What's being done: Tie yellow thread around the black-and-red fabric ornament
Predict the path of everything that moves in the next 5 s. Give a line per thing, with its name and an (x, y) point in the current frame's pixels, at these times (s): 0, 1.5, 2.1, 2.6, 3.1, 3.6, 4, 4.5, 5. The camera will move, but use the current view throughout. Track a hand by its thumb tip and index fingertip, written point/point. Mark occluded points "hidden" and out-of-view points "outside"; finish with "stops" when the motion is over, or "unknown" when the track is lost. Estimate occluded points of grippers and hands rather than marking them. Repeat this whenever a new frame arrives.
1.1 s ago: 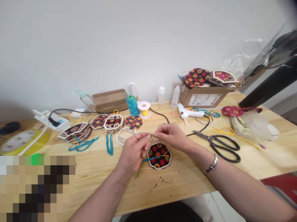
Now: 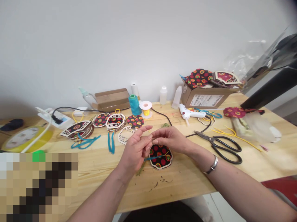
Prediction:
left hand: (153, 135)/(152, 127) (156, 141)/(158, 146) (156, 139)/(158, 142) (156, 138)/(157, 143) (160, 141)/(161, 145) (154, 137)/(155, 148) (155, 137)/(156, 133) (155, 135)/(154, 138) (155, 136)/(155, 142)
right hand: (152, 142)/(148, 141) (160, 135)/(158, 140) (161, 132)/(162, 134) (160, 142)/(160, 145) (159, 136)/(159, 139) (158, 136)/(157, 139) (157, 138)/(156, 140) (156, 139)/(157, 141) (155, 136)/(157, 139)

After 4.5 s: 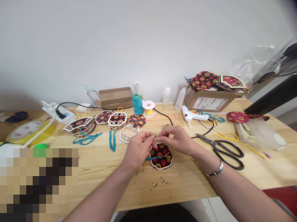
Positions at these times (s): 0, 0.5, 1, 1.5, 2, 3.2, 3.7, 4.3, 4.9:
right hand: (157, 139)/(158, 141) (157, 136)/(158, 139) (159, 137)/(158, 140) (160, 136)/(159, 139) (159, 132)/(159, 135) (160, 132)/(159, 136) (159, 133)/(159, 135) (158, 134)/(157, 136) (158, 137)/(156, 139)

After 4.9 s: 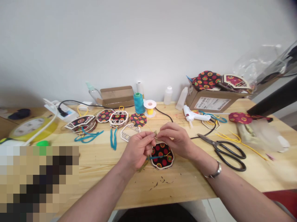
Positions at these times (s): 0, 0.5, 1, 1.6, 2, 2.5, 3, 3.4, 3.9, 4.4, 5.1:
right hand: (160, 136)/(157, 138) (163, 135)/(154, 134) (162, 136)/(156, 139) (159, 128)/(156, 141) (158, 138)/(156, 140) (155, 140)/(160, 139) (160, 135)/(158, 139) stops

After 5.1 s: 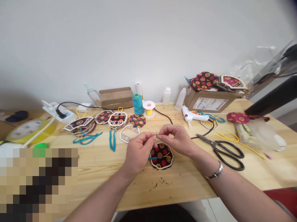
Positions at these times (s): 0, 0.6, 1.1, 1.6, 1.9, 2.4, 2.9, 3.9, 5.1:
right hand: (159, 136)/(159, 138) (160, 136)/(159, 139) (159, 137)/(159, 139) (159, 137)/(159, 138) (159, 136)/(159, 138) (159, 138)/(158, 139) (159, 136)/(158, 139) (159, 136)/(157, 137) (162, 130)/(159, 131)

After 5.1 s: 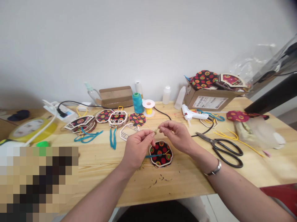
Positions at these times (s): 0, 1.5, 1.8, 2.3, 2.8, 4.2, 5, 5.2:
left hand: (154, 134)/(156, 136) (157, 136)/(157, 142) (157, 136)/(159, 139) (157, 136)/(159, 139) (156, 136)/(159, 138) (157, 135)/(158, 135) stops
right hand: (162, 128)/(159, 129) (159, 132)/(159, 134) (159, 131)/(160, 134) (160, 129)/(162, 133) (160, 128)/(162, 132) (160, 129)/(162, 133) (160, 129)/(163, 135) (162, 124)/(160, 131)

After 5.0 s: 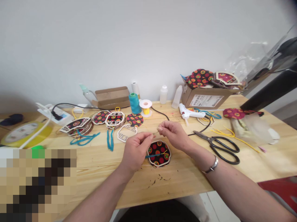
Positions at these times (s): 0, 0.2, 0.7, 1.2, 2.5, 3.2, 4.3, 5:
right hand: (158, 129)/(161, 134) (159, 124)/(157, 131) (154, 134)/(154, 135) (156, 133)/(156, 135) (155, 134)/(157, 138) (154, 133)/(156, 137) (156, 132)/(159, 134) (156, 131)/(160, 134)

